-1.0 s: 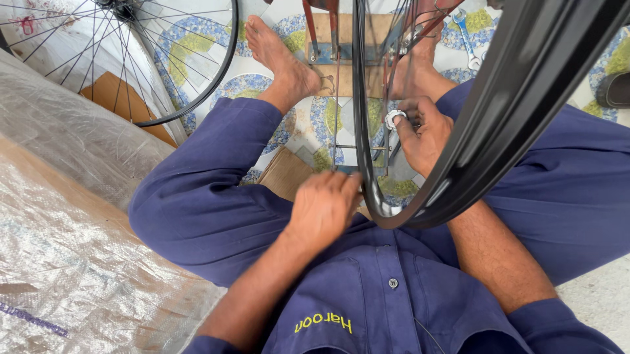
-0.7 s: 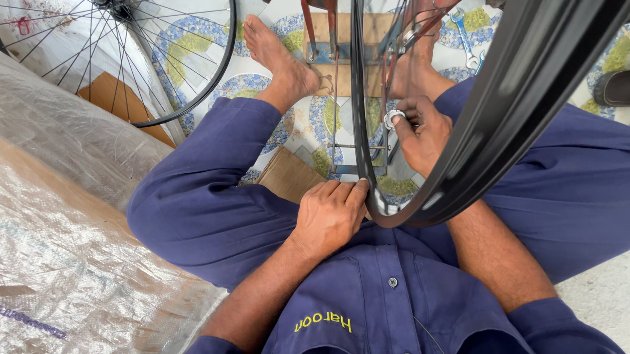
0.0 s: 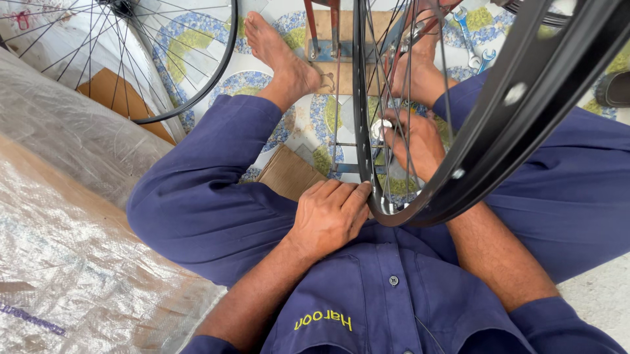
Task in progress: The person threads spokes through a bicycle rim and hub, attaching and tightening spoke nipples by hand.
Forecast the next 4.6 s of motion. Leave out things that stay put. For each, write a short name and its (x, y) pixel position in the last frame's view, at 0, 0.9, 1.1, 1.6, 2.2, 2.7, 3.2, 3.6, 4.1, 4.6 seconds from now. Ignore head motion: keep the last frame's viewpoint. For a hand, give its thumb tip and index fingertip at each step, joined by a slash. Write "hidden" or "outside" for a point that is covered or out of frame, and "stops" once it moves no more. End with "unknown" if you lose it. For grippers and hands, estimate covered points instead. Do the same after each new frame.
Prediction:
black spoked bicycle wheel: (480, 138) (480, 136) (482, 136) (490, 137) (489, 135) (487, 139) (492, 140) (500, 140) (486, 139) (487, 143)
round silver spoke wrench: (381, 129) (370, 144) (371, 146) (373, 141) (378, 133) (369, 134) (375, 137) (375, 126) (363, 128) (362, 127)
left hand: (367, 207)/(368, 183) (355, 138)/(353, 123) (367, 152)/(368, 132) (366, 143)/(361, 125) (372, 128)/(357, 91) (353, 113)/(359, 101) (375, 152)/(367, 134) (379, 136)/(363, 113) (425, 233)/(402, 192) (438, 243)/(409, 208)
right hand: (384, 130)/(384, 115) (367, 148)/(372, 138) (378, 149)/(378, 134) (380, 144)/(380, 122) (382, 130)/(381, 113) (365, 142)/(375, 131) (392, 144)/(390, 125) (377, 141)/(376, 119) (371, 130)/(369, 115) (367, 123)/(367, 114)

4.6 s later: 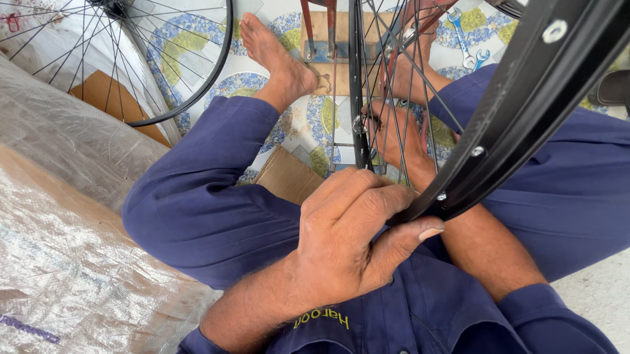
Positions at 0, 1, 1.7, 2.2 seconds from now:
black spoked bicycle wheel: (484, 138) (486, 132) (472, 132) (473, 128)
round silver spoke wrench: (360, 125) (388, 96) (401, 96) (405, 106)
left hand: (440, 233)/(411, 199) (355, 194)/(358, 172) (361, 195)/(365, 173) (364, 197)/(365, 174)
right hand: (366, 122)/(365, 112) (397, 91)/(400, 86) (408, 92)/(413, 87) (407, 103)/(411, 100)

